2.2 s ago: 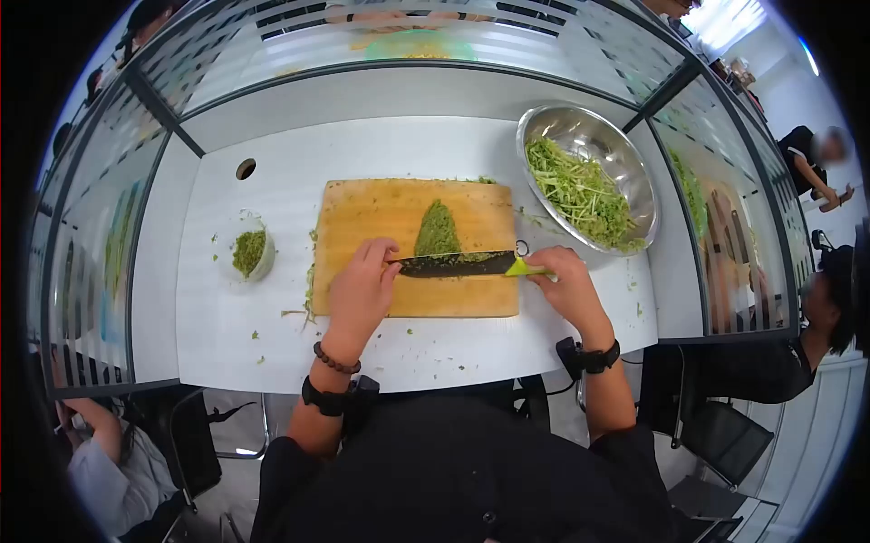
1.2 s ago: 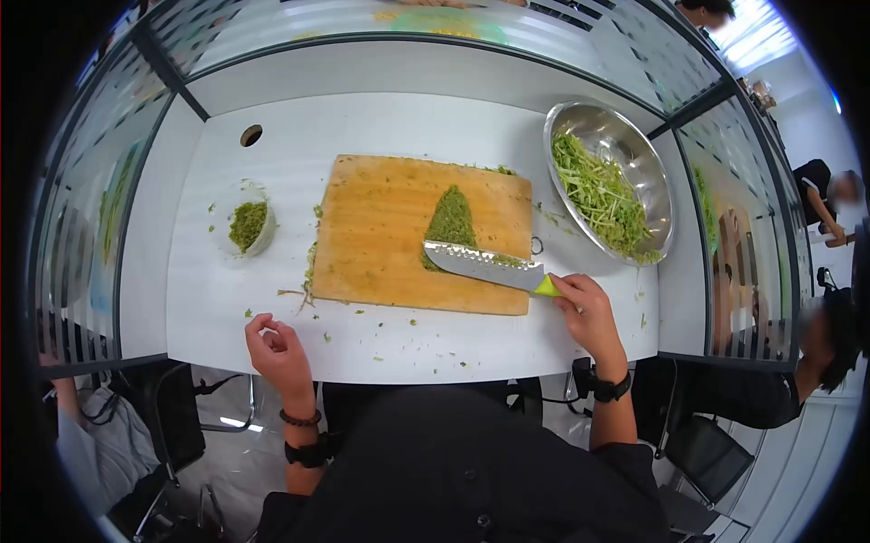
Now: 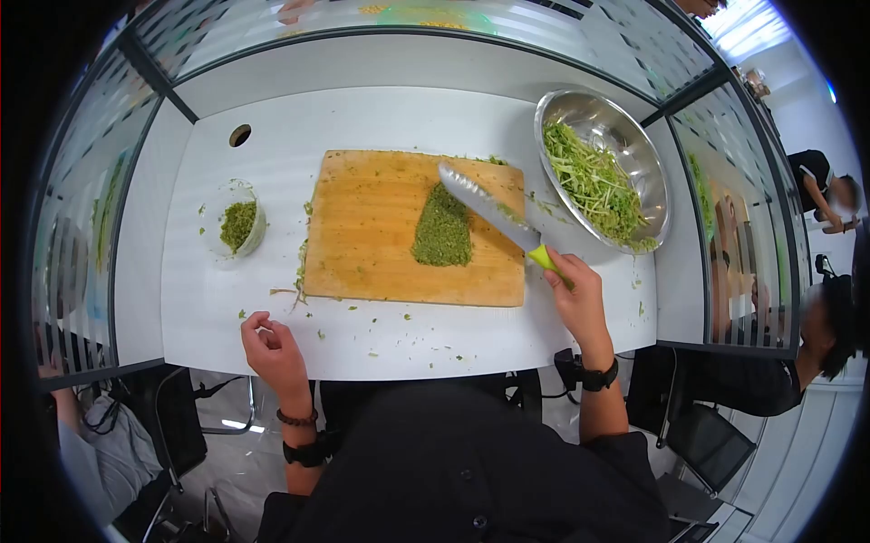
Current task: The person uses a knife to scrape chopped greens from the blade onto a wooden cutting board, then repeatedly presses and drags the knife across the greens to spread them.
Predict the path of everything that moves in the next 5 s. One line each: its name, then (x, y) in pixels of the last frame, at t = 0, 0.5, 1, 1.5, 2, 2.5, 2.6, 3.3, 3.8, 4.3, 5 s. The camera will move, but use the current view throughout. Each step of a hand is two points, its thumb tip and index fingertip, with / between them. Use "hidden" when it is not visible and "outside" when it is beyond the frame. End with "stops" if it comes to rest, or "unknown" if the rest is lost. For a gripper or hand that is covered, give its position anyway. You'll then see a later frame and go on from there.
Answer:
kitchen knife with green handle: (503, 220) (494, 223) (484, 244) (481, 255) (477, 267) (480, 264) (482, 262) (495, 238) (501, 225) (498, 215) (485, 242)
right hand: (548, 275)/(547, 247) (541, 276)/(538, 250) (540, 283)/(535, 257) (538, 296)/(533, 269) (536, 303)/(530, 277) (539, 305)/(532, 278) (541, 302)/(534, 275) (547, 285)/(543, 259) (545, 277)/(541, 251) (540, 273)/(538, 248) (536, 287)/(533, 258)

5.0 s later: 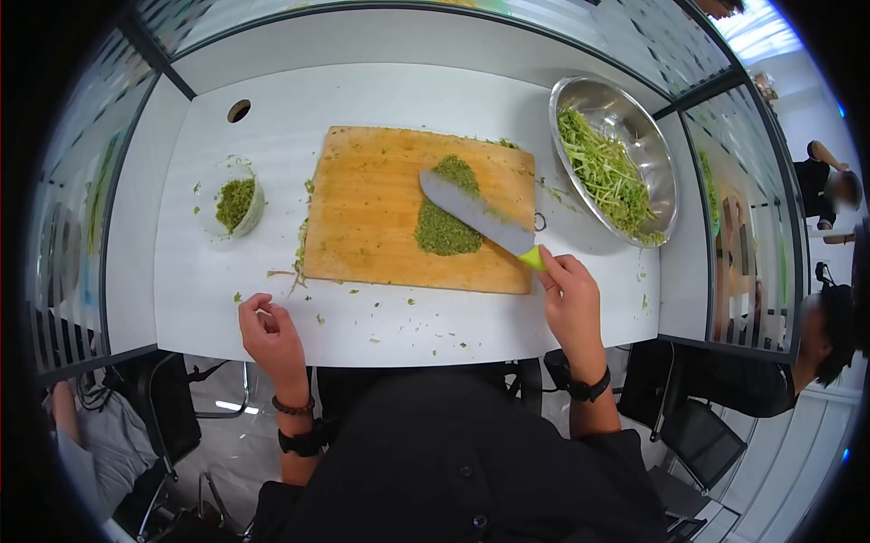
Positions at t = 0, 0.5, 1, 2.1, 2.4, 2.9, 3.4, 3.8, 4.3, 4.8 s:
kitchen knife with green handle: (495, 227) (489, 234) (490, 238) (514, 256) (519, 259) (513, 276) (520, 281) (534, 279) (504, 252) (494, 256)
right hand: (545, 275)/(544, 246) (547, 284)/(543, 257) (543, 291)/(540, 262) (562, 309)/(558, 282) (560, 316)/(561, 287) (556, 330)/(556, 303) (560, 333)/(562, 306) (572, 331)/(576, 305) (507, 335)/(514, 293) (488, 340)/(503, 294)

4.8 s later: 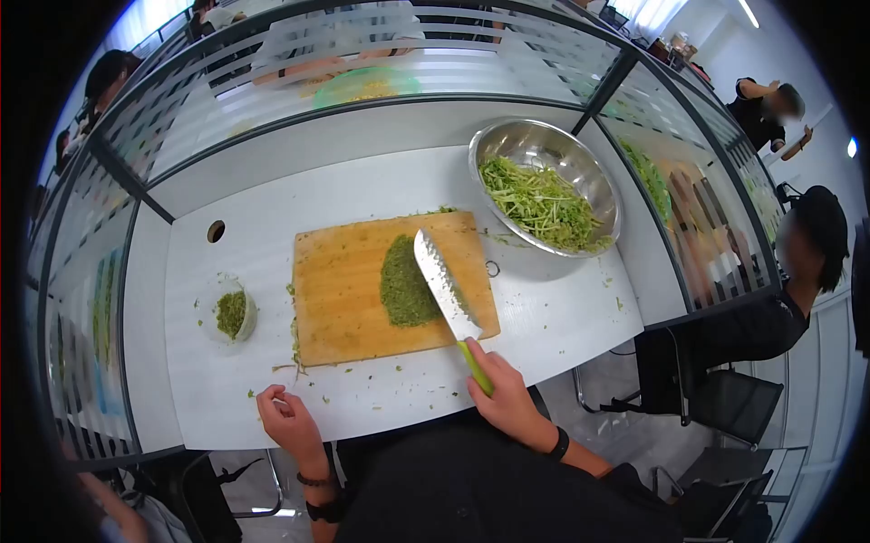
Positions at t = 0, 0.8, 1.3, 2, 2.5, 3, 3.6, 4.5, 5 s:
kitchen knife with green handle: (454, 310) (452, 307) (441, 315) (447, 305) (449, 308) (464, 306) (417, 313) (444, 320) (461, 314)
right hand: (470, 382)/(470, 339) (469, 375)/(471, 331) (468, 378)/(462, 338) (468, 375)/(461, 333) (468, 377)/(469, 332) (475, 373)/(478, 329) (448, 381)/(439, 341) (477, 383)/(468, 346) (476, 374)/(472, 331)

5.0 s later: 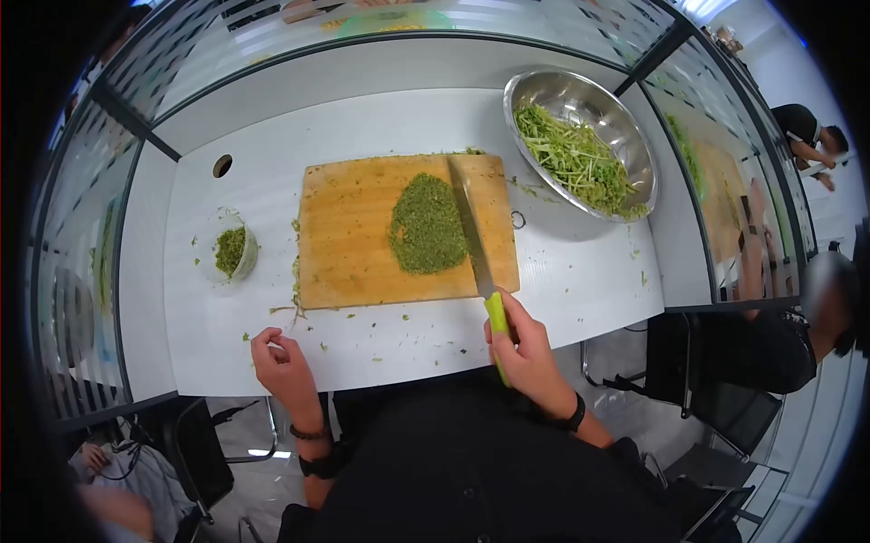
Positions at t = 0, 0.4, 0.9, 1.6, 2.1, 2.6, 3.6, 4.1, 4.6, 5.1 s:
kitchen knife with green handle: (481, 265) (447, 257) (444, 260) (425, 265) (435, 245) (475, 237) (442, 244) (479, 226) (496, 229) (427, 269)
right hand: (490, 333)/(491, 285) (467, 314)/(461, 269) (461, 309)/(454, 263) (446, 316)/(437, 269) (461, 307)/(451, 257) (490, 278)/(484, 238) (463, 296)/(451, 253) (493, 270)/(487, 227) (506, 264)/(502, 225) (454, 313)/(435, 269)

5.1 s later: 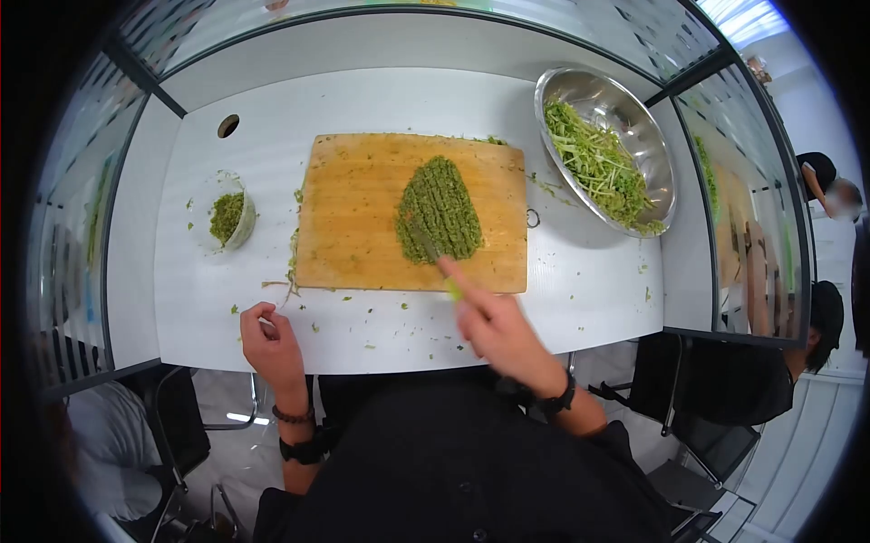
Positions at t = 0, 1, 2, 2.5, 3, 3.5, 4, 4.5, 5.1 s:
kitchen knife with green handle: (435, 261) (455, 270) (489, 232) (502, 234) (491, 232) (483, 215) (495, 222) (491, 224) (496, 215)
left hand: (272, 313)/(270, 308) (267, 313)/(266, 308) (383, 259)/(381, 256) (384, 243)/(384, 241) (375, 244)/(376, 242) (380, 208)/(379, 207) (389, 223)/(389, 223) (392, 226)/(387, 229) (397, 207)/(396, 209)
right hand: (458, 311)/(444, 261) (473, 318)/(464, 273) (530, 241)/(514, 227) (527, 245)/(530, 227) (513, 237)/(515, 227) (500, 226)/(509, 218) (513, 219)/(524, 229) (506, 217)/(523, 228) (515, 213)/(528, 223)

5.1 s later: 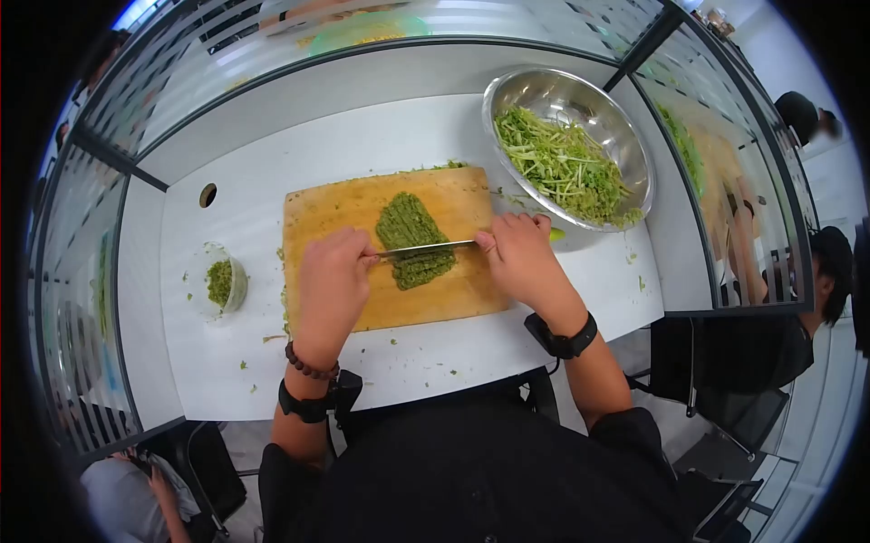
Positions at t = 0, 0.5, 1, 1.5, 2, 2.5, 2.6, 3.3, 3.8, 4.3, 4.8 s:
kitchen knife with green handle: (459, 243) (463, 241) (460, 242) (464, 241) (458, 241) (467, 226) (465, 229) (477, 223) (483, 232) (467, 248) (431, 260)
left hand: (363, 255)/(361, 257) (367, 234)/(363, 236) (367, 219)/(362, 221) (365, 211)/(362, 211) (359, 204)/(355, 205) (366, 187)/(364, 184) (369, 191)/(367, 188) (385, 182)/(383, 181) (276, 295)/(281, 282) (261, 367)/(277, 364) (277, 377)/(291, 373)
right hand: (480, 236)/(496, 241) (484, 237)/(497, 246) (480, 243)/(496, 255) (484, 239)/(486, 245) (481, 249)/(471, 233) (496, 243)/(478, 220) (492, 245)/(473, 224) (497, 243)/(486, 224) (498, 259)/(497, 235) (484, 279)/(481, 252) (450, 295)/(447, 269)

